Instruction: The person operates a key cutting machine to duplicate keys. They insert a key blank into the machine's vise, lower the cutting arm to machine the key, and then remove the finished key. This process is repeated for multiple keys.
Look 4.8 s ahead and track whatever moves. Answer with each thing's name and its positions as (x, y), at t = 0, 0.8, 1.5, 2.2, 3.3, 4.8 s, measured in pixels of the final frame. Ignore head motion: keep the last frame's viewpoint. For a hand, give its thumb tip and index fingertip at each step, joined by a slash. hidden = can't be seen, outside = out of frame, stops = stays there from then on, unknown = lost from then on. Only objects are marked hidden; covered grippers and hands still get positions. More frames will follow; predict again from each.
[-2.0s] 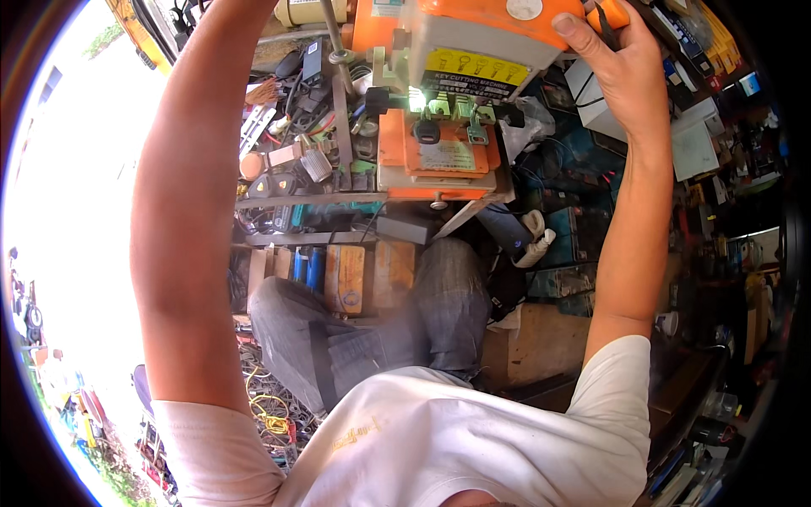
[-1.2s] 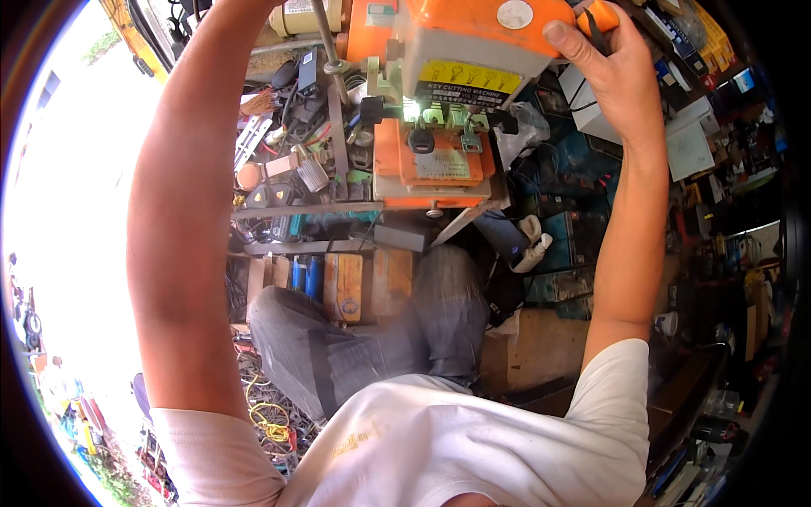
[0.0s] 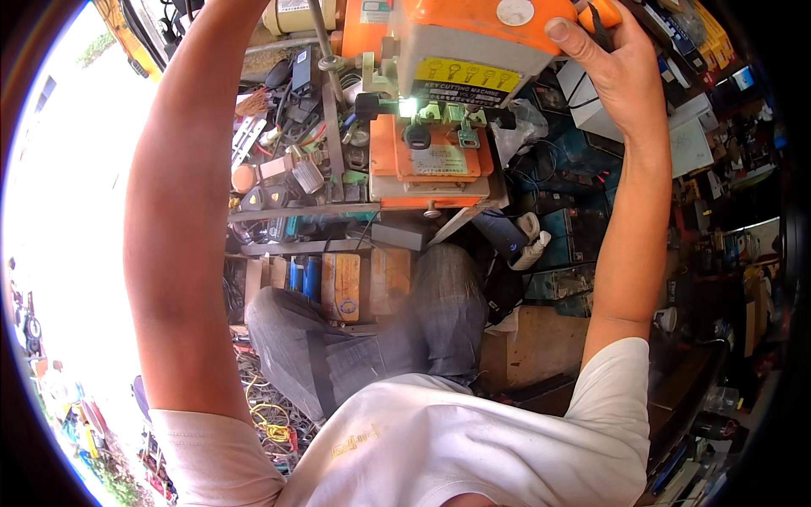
slim dark metal tool: (599, 29) (598, 27) (597, 26) (602, 32) (601, 35) (479, 156)
long metal lever with orange knob: (321, 28) (317, 28) (319, 29) (318, 29) (318, 29) (307, 53)
feed lever with orange grip: (601, 15) (599, 13) (598, 12) (606, 23) (606, 26) outside
orange sliding vise carriage: (436, 152) (435, 153) (436, 151) (434, 150) (433, 150) (439, 177)

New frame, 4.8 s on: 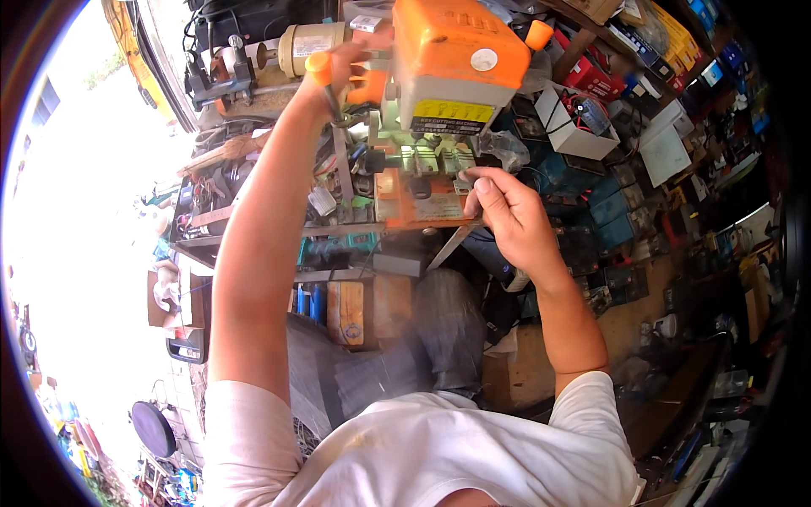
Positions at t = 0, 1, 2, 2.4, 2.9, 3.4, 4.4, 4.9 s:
left hand: (361, 49)/(371, 48) (393, 166)/(386, 151) (393, 163)/(386, 148) (396, 163)/(389, 149) (397, 163)/(390, 147) (397, 163)/(390, 148) (394, 160)/(390, 144) (393, 165)/(390, 153)
right hand: (473, 186)/(464, 181) (446, 188)/(455, 186) (439, 180)/(443, 175) (438, 164)/(447, 161) (440, 180)/(447, 172) (438, 176)/(448, 177) (434, 159)/(444, 162) (432, 155)/(439, 153)

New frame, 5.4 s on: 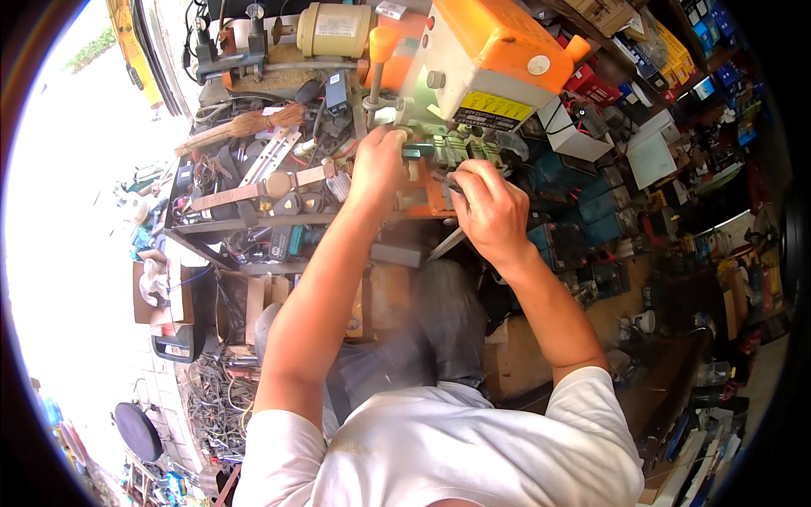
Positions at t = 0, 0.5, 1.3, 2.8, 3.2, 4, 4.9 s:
black-headed key: (451, 185) (398, 139) (388, 288) hidden (392, 292) stops
black-headed key: hidden hidden hidden (533, 211) (513, 222) (489, 250) (525, 242)
slim dark metal tool: hidden hidden hidden (555, 236) (535, 245) hidden hidden
long metal lever with orange knob: (378, 71) (378, 71) hidden (372, 41) hidden hidden hidden
orange sliding vise carriage: (444, 193) (444, 193) (444, 193) (448, 177) (433, 177) stops
left hand: (398, 130)/(412, 135) (378, 209)/(405, 223) (318, 291)/(309, 286) (378, 16)/(383, 14) outside outside (564, 10)/outside
right hand: (458, 190)/(456, 178) (404, 141)/(396, 133) (388, 290)/(387, 282) (532, 221)/(540, 212) (517, 234)/(524, 228) (497, 253)/(494, 253) (527, 252)/(532, 247)

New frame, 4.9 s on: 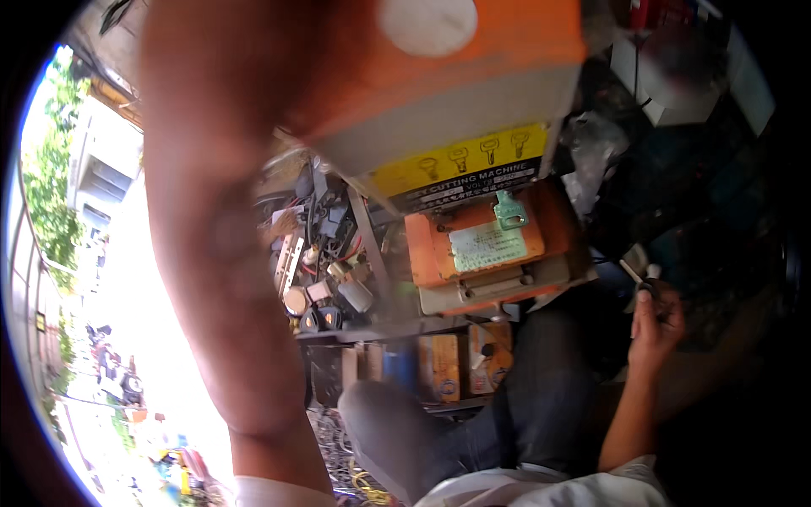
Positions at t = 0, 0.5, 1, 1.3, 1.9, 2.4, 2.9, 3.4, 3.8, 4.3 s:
black-headed key: (639, 280) (482, 275) (503, 351) (469, 299) (445, 272) (452, 285) (442, 286) (412, 292) stops
slim dark metal tool: hidden (515, 320) (556, 377) (502, 332) hidden hidden hidden outside hidden hidden
long metal lever with orange knob: hidden hidden (288, 114) (273, 166) (262, 185) (262, 185) (262, 185) (262, 185) (265, 164) (269, 139)
orange sliding vise carriage: (482, 236) (482, 236) (482, 220) (466, 287) (475, 303) (475, 303) (475, 303) (475, 303) (475, 303) (487, 243)
black vise clamp knob: hidden hidden hidden hidden (401, 225) (386, 225) (387, 232) (376, 229) (364, 225) (364, 225)
right hand: (641, 296)/(648, 285) (522, 286)/(507, 271) (531, 333)/(538, 329) (504, 299)/(493, 286) (478, 292)/(473, 285) (473, 305)/(429, 197) (464, 312)/(434, 221) (492, 29)/outside (479, 11)/outside outside

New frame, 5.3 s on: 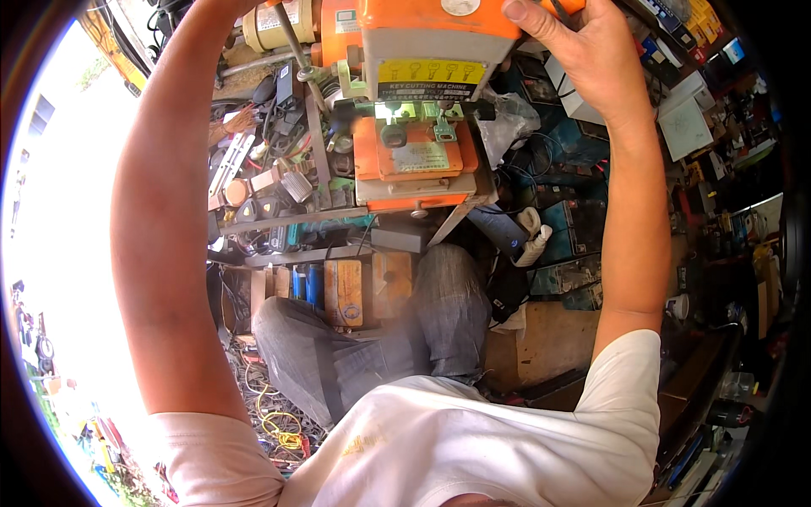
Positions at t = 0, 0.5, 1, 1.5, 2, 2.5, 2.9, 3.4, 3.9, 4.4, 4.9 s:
feed lever with orange grip: (569, 5) (568, 4) (567, 6) hidden hidden hidden (559, 1) hidden hidden hidden (553, 4)
right hand: outside/(546, 3) outside/(545, 2) outside/(542, 3) outside outside outside (501, 1)/outside outside outside outside outside

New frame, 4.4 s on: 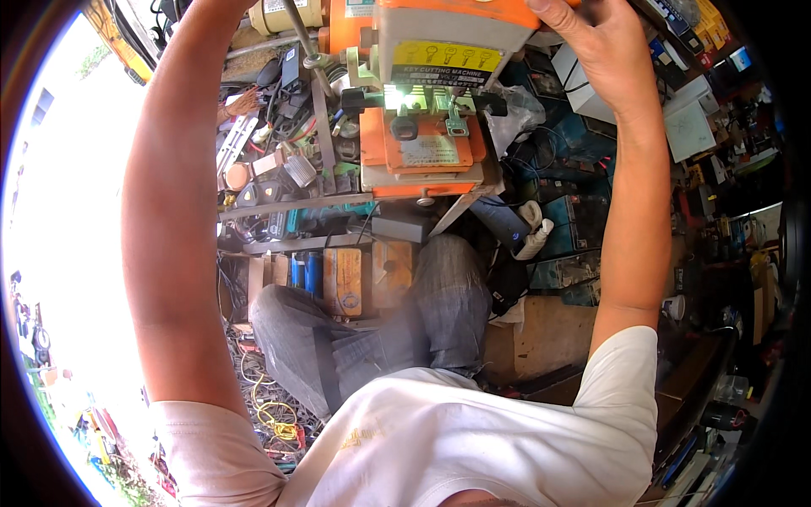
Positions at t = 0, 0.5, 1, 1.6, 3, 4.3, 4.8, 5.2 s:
right hand: outside outside outside outside outside/(569, 6) outside/(565, 0) stops

